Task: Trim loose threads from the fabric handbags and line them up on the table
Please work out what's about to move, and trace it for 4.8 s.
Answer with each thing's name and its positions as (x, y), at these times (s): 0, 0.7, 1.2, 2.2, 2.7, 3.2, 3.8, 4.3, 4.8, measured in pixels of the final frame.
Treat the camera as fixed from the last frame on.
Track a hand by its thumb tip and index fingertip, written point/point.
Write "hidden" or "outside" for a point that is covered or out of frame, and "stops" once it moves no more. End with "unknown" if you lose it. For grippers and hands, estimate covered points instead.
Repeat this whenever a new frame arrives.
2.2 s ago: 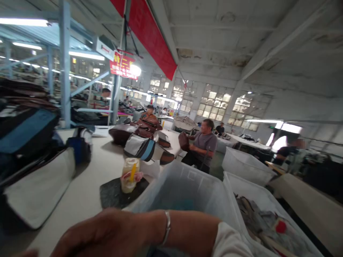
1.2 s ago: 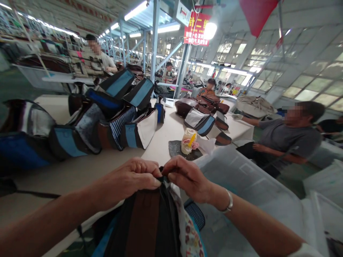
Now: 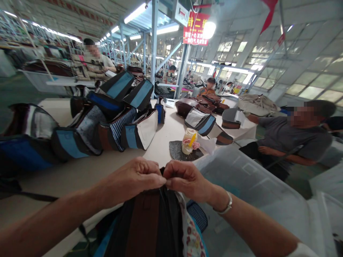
inside-out handbag with brown stripe and white side: (149, 221) (148, 228) (151, 238) (179, 203) (178, 208) (177, 212) (213, 210) (234, 208) (205, 205)
left hand: (162, 184)/(153, 193) (163, 179)/(152, 194) (167, 193)/(152, 205) unknown
right hand: (165, 186)/(167, 184) (170, 189)/(169, 194) (174, 180)/(169, 189) (179, 203)/(183, 195) unknown

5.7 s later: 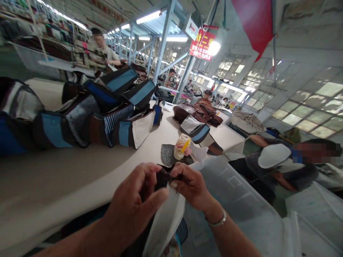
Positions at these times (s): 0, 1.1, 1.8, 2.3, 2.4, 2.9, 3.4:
inside-out handbag with brown stripe and white side: (163, 218) (145, 224) (137, 235) (141, 229) (141, 229) (148, 230) (163, 222)
left hand: (163, 182)/(158, 170) (160, 176)/(157, 191) (175, 188)/(162, 202) (174, 175)/(160, 198) (170, 168)/(166, 195) (164, 191)/(161, 197) (163, 181)/(159, 188)
right hand: (171, 185)/(173, 181) (174, 185)/(164, 183) (180, 181)/(187, 194) (179, 192)/(182, 199) (181, 190)/(183, 196) (177, 192)/(178, 199) (186, 188)/(187, 195)

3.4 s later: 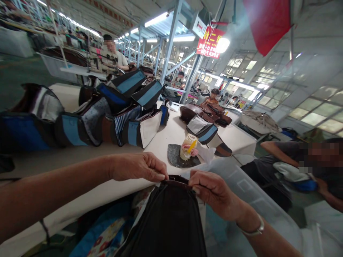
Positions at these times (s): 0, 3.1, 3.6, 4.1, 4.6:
inside-out handbag with brown stripe and white side: (169, 221) (225, 130) stops
inside-out handbag with blue stripes and floral lining: (165, 114) (165, 114) (165, 114) (161, 112) (182, 102)
left hand: (168, 181)/(164, 188) (161, 145)/(159, 142) unknown
right hand: (192, 190)/(193, 197) (203, 143)/(203, 146) (170, 126)/(171, 125) (162, 110)/(164, 108) (189, 93)/(190, 91)

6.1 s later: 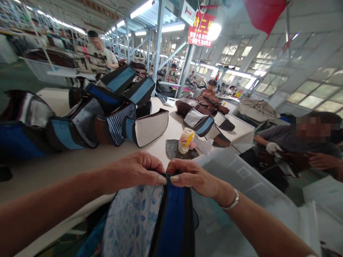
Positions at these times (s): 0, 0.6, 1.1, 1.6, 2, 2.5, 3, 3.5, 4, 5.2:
inside-out handbag with blue stripes and floral lining: (155, 218) (158, 200) (157, 205) (155, 205) (154, 203) (154, 202) (151, 205) (146, 207) (145, 213) (121, 232)
left hand: (167, 182)/(159, 187) (167, 173)/(164, 176) (161, 175)/(159, 179) (165, 176)/(160, 179) (163, 175)/(160, 178) (162, 171)/(158, 177) (157, 174)/(155, 180) (160, 167)/(148, 180) (158, 180)/(141, 186) (116, 188)/(114, 194)
right hand: (169, 181)/(173, 181) (171, 175)/(171, 174) (170, 177)/(170, 176) (169, 178)/(169, 176) (165, 173)/(170, 174) (169, 172)/(169, 174) (162, 175)/(165, 173) (166, 176)/(162, 182) (166, 181)/(164, 187) (143, 200)/(149, 195)

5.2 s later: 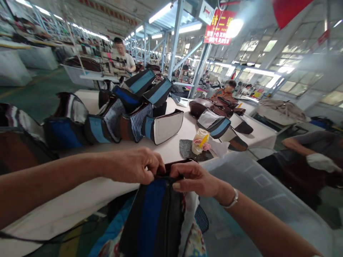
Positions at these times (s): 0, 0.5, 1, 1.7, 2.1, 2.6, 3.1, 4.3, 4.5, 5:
inside-out handbag with blue stripes and floral lining: (156, 214) (152, 217) (153, 214) (151, 216) (153, 216) (154, 218) (154, 212) (159, 202) (163, 211) (156, 227)
left hand: (148, 178)/(148, 182) (162, 187)/(160, 185) (161, 184)/(159, 185) (161, 186)/(156, 191) (166, 188)/(156, 194) (169, 183)/(155, 193) (163, 182)/(151, 185) unknown
right hand: (174, 190)/(177, 187) (167, 189)/(171, 185) (165, 185)/(171, 182) (171, 188)/(166, 188) (178, 185)/(169, 184) (170, 190)/(177, 196) (162, 186)/(180, 190) (175, 172)/(182, 179) (189, 167)/(190, 175) (181, 193)/(181, 189)

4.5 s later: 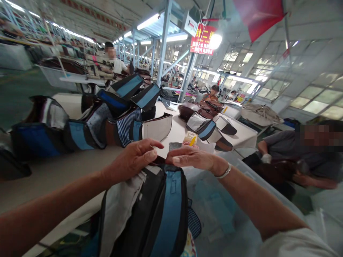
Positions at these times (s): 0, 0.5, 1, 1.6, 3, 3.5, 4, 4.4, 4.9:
inside-out handbag with blue stripes and floral lining: (146, 211) (138, 226) (150, 211) (148, 208) (149, 209) (147, 214) (147, 218) (161, 209) (148, 215)
left hand: (161, 157)/(162, 156) (153, 188)/(151, 190) (162, 183)/(158, 186) (160, 178)/(154, 181) (156, 177)/(152, 183) (162, 184)/(149, 187) (169, 184)/(150, 189) (157, 177)/(152, 181) (151, 193)/(161, 188)
right hand: (171, 166)/(173, 174) (163, 191)/(165, 188) (159, 185)/(168, 180) (162, 181)/(165, 181) (166, 179)/(165, 179) (167, 185)/(163, 188) (172, 193)/(165, 193) (184, 180)/(179, 177) (169, 190)/(172, 189)

